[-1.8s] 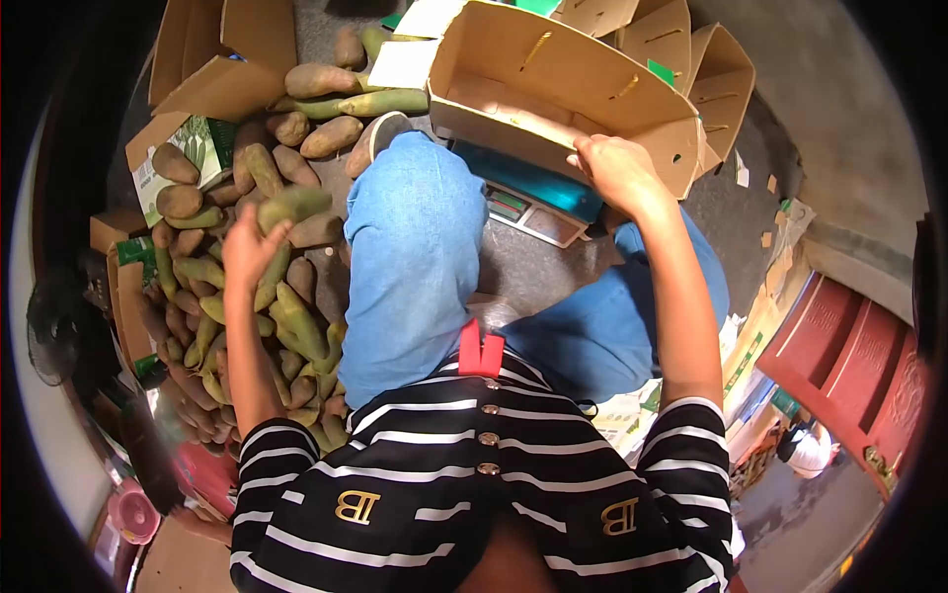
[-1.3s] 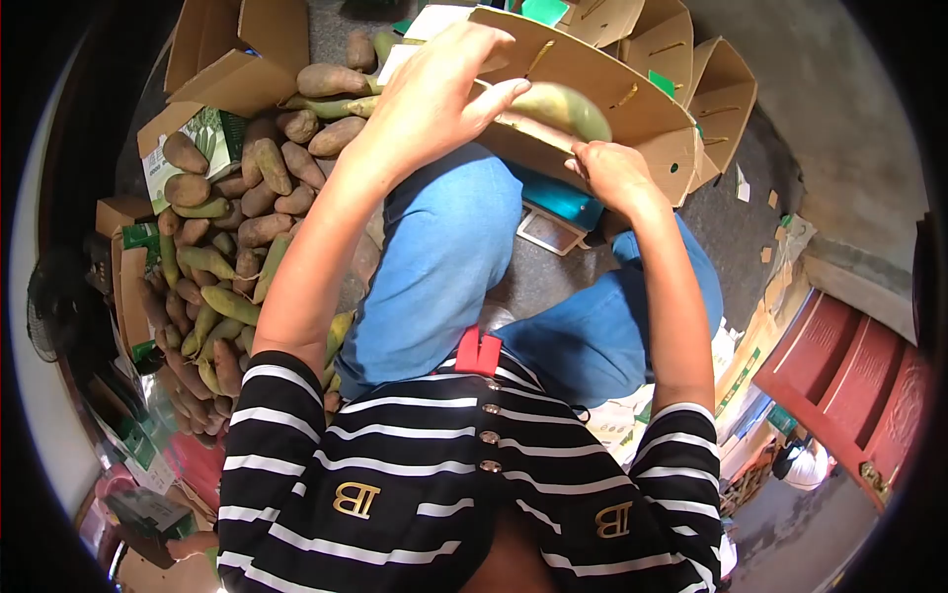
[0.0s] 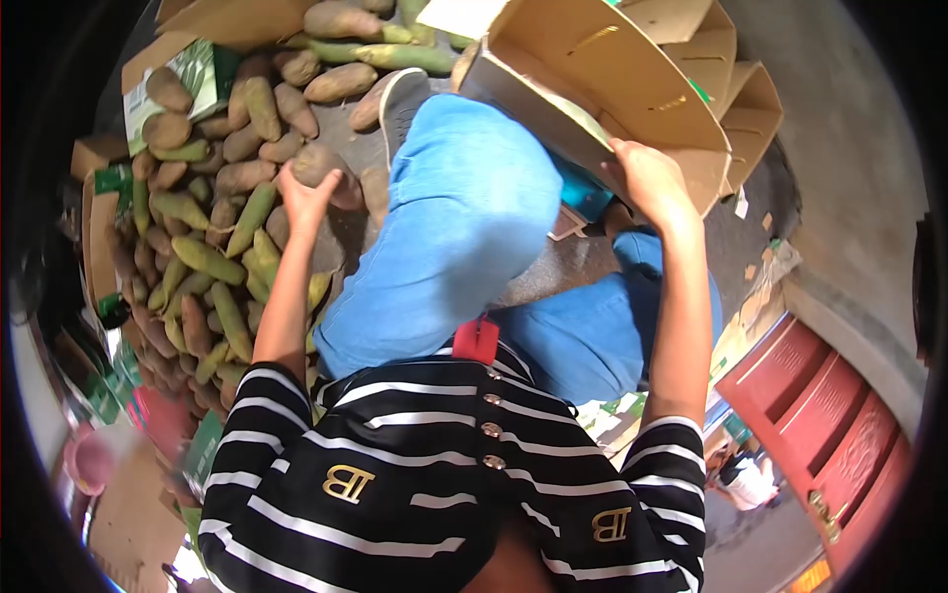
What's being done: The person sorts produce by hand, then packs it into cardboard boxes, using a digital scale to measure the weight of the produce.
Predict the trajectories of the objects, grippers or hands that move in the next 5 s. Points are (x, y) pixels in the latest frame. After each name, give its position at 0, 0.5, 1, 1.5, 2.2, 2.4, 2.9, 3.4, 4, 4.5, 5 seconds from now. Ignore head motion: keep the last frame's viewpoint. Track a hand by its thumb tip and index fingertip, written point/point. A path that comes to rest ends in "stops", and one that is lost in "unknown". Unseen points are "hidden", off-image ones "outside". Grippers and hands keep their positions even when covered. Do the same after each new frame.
open cardboard box with yellow handles: (600, 104) (616, 101) (605, 87) (596, 88) (600, 95) (630, 112) (606, 99) (606, 99) (606, 99) (606, 99) (609, 83)
green and white printed carton: hidden hidden hidden hidden (740, 389) (740, 389) (740, 389) (687, 336) (768, 232) (761, 202) (759, 207)
purplish brown radish: (314, 165) (590, 10) (564, 80) stops
thick green radish: hidden hidden (243, 290) (269, 253) outside (634, 57) (596, 124) stops
left hand: (338, 171)/(295, 159) (592, 41)/outside (453, 69)/(442, 41) (289, 266)/(264, 268) (466, 24)/outside (624, 96)/(656, 47) (601, 210)/(611, 175) (606, 203)/(620, 169) (608, 195)/(625, 157) (578, 187)/(584, 156) (468, 140)/(459, 96)
right hand: (612, 166)/(616, 153) (613, 164)/(618, 157) (608, 163)/(617, 155) (606, 161)/(614, 144) (605, 163)/(617, 156) (607, 162)/(617, 161) (700, 191)/(702, 174) (681, 380)/(684, 381) (774, 263)/(776, 265) (777, 244)/(784, 235) (616, 195)/(627, 153)

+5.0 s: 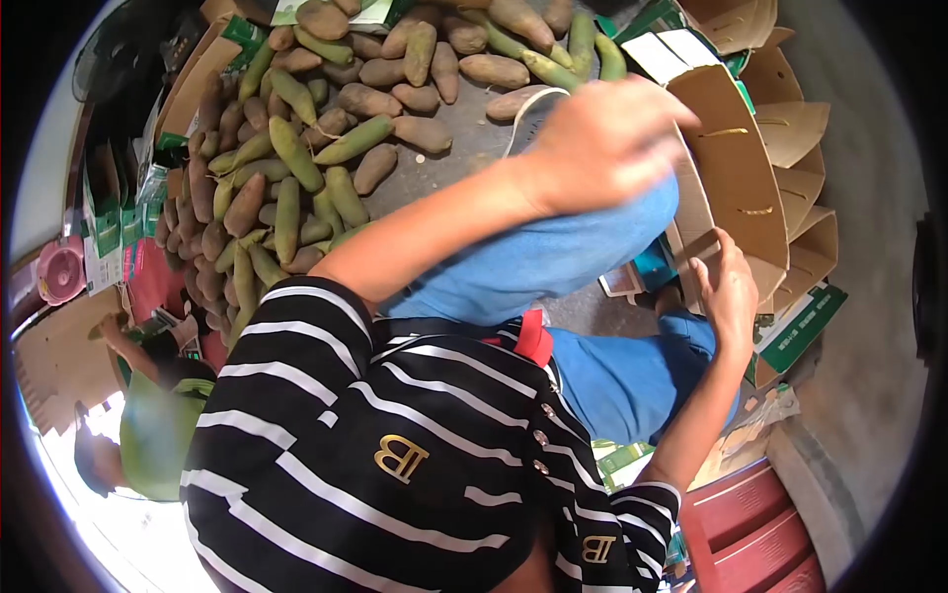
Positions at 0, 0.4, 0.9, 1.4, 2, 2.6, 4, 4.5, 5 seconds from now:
open cardboard box with yellow handles: (718, 178) (720, 182) (722, 184) (705, 180) (708, 199) (722, 185) stops
slender green radish: (287, 219) (286, 193) (337, 199) (619, 57) (710, 182) stops
left hand: (662, 151)/(672, 121) (312, 202)/(293, 192) (344, 182)/(347, 193) (655, 106)/(663, 45) (379, 212)/(370, 190) (354, 264)/(343, 241) (422, 251)/(412, 246) (409, 233)/(401, 224) (313, 231)/(318, 217)
right hand: (704, 259)/(723, 230) (703, 251)/(719, 231) (710, 240)/(713, 232) (716, 246)/(714, 243) (713, 243)/(712, 237) (709, 243)/(713, 232) (704, 241)/(710, 235) stops

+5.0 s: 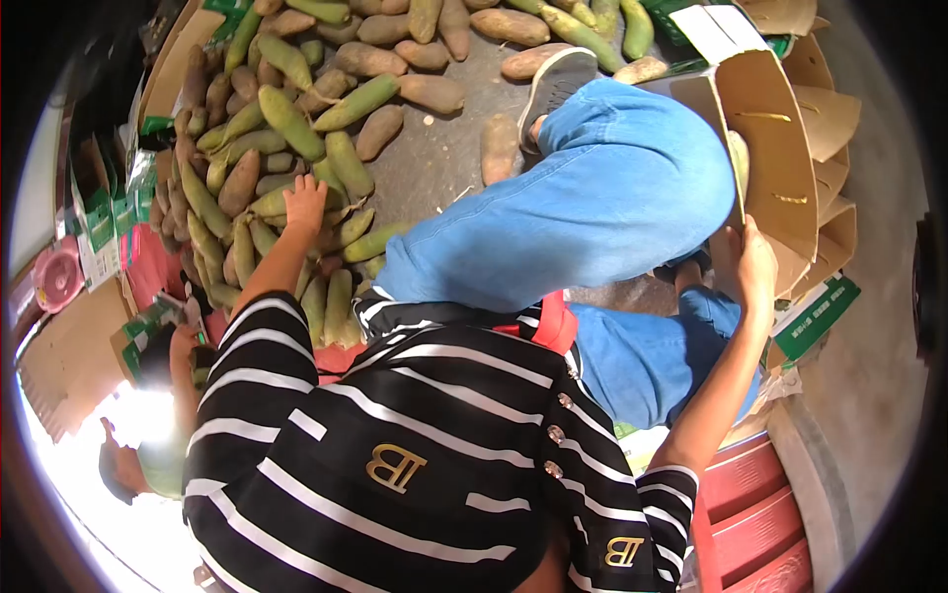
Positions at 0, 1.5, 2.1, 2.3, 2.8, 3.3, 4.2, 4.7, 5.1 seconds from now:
open cardboard box with yellow handles: (752, 166) (755, 170) (755, 157) (758, 159) (754, 164) (769, 184) (797, 228) (780, 220) (770, 230)
green radish with long root: (284, 200) (738, 183) stops
long green radish: (292, 123) (292, 123) (292, 123) (292, 125) (261, 107) (539, 31) (791, 192) (755, 151) (755, 151)
left hand: (314, 204)/(319, 189) (375, 144)/(361, 130) (275, 101)/(250, 90) (274, 106)/(265, 81) (308, 124)/(293, 104) (483, 30)/outside (818, 235)/(833, 216) (744, 201)/(759, 177) (740, 208)/(757, 186)
right hand: (734, 229)/(745, 217) (732, 230)/(740, 225) (730, 227)/(739, 219) (730, 228)/(738, 221) (728, 229)/(736, 232) (734, 228)/(735, 232) (740, 231)/(735, 227) (757, 239)/(759, 238) (740, 243)/(745, 241)

